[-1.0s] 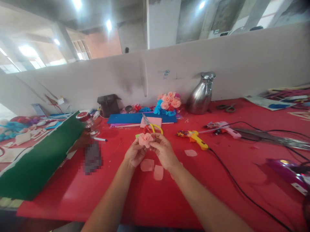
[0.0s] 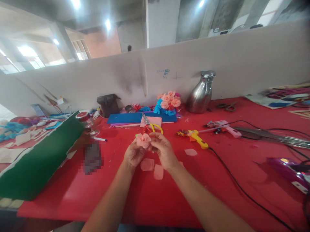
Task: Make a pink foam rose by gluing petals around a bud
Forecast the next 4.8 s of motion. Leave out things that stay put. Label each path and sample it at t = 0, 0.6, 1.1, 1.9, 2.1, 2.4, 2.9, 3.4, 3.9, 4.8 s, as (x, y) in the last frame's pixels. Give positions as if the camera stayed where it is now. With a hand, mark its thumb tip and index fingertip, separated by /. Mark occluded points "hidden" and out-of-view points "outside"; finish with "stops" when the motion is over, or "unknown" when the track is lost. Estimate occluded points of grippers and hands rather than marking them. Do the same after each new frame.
right hand: (151, 141)/(151, 136) (150, 140)/(150, 141) (149, 139)/(149, 143) (151, 139)/(152, 143) (152, 140)/(153, 144) (152, 141)/(152, 144) (151, 140)/(152, 143) (153, 139)/(153, 142) (149, 143)/(148, 141) (150, 145)/(148, 141)

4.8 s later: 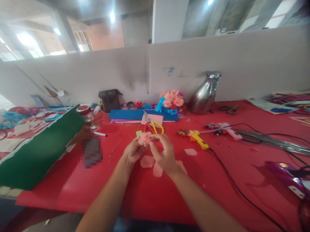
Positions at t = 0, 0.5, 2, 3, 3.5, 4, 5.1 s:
right hand: (152, 142)/(150, 138) (153, 143)/(150, 139) (154, 139)/(153, 138) (153, 141)/(152, 142) (155, 136)/(153, 138) (153, 138)/(153, 137) (155, 135)/(153, 140)

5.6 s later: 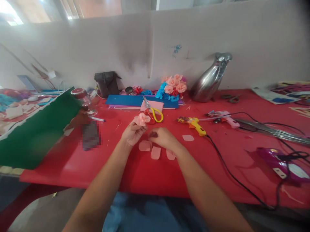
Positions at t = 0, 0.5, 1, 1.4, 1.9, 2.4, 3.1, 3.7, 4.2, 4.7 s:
pink foam rose: (142, 119) (150, 122) (142, 120) (144, 120) (145, 121) (157, 144) (154, 137) (148, 122) stops
pink foam petal: hidden hidden hidden hidden hidden hidden (170, 122) (162, 123) (157, 126) (156, 127)
left hand: (143, 126)/(141, 122) (149, 126)/(147, 125) (142, 121)/(141, 119) (145, 125)/(143, 119) (145, 126)/(143, 122) (152, 144)/(155, 142) (150, 138)/(152, 136) (148, 127)/(148, 121) (149, 128)/(150, 121) unknown
right hand: (150, 140)/(148, 138) (148, 130)/(146, 126) (170, 118)/(166, 119) (158, 153)/(155, 156) (160, 151)/(157, 156) (165, 145)/(163, 142) (172, 116)/(170, 114) (163, 124)/(164, 119) (162, 127)/(163, 121) (105, 136)/(89, 125)

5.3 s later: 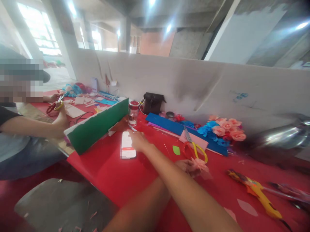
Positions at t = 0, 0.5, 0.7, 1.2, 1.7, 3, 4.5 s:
pink foam petal: (206, 175) (206, 176) (206, 176) (208, 180) (205, 180) (206, 180) (219, 186)
yellow hot glue gun: (255, 189) (255, 189) (255, 189) (256, 190) (267, 188) (238, 189) (270, 191)
right hand: (134, 143)/(127, 131) (180, 146)/(170, 132) (261, 179)/(251, 167) (255, 200)/(254, 196) (259, 191)/(250, 186) (233, 193)/(224, 183) (256, 187)/(257, 196)

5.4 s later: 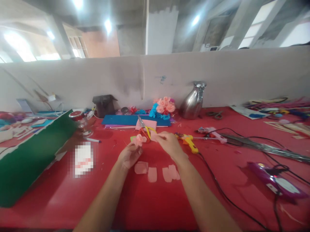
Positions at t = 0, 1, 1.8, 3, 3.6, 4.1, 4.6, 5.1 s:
pink foam rose: (139, 140) (140, 138) (141, 138) (141, 139) (144, 136) (145, 136) (142, 140) (145, 138)
pink foam petal: (154, 136) (147, 136) (146, 136) hidden hidden hidden hidden hidden
right hand: (153, 136)/(153, 142) (146, 138)/(144, 141) (146, 138)/(145, 143) (142, 143)/(140, 138) (145, 141)/(143, 138) (147, 139)/(146, 139) (148, 142)/(147, 136) (146, 139)/(146, 137)

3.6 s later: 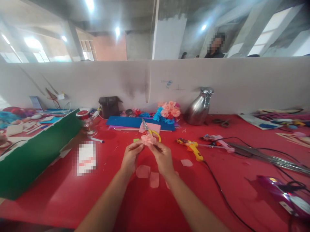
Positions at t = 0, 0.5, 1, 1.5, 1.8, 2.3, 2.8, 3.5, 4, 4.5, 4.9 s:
pink foam rose: (148, 140) (149, 139) (145, 144) (148, 142) (146, 142) (146, 143) (139, 139) (141, 144) (143, 147) (142, 148) (142, 142)
left hand: (144, 146)/(144, 142) (147, 148)/(145, 142) (144, 148)/(141, 143) (144, 147)/(139, 139) (146, 147)/(146, 143) (145, 146)/(145, 143) (139, 144)/(136, 141) (143, 148)/(143, 144) (144, 150)/(143, 145) (144, 150)/(144, 145) (142, 145)/(139, 144)
right hand: (149, 144)/(147, 141) (151, 143)/(149, 143) (151, 146)/(151, 140) (150, 143)/(149, 141) (149, 144)/(148, 141) (148, 144)/(147, 144) (156, 139)/(154, 139) (148, 147)/(149, 147) (150, 146)/(150, 143) (152, 146)/(151, 143) (150, 146)/(150, 146)

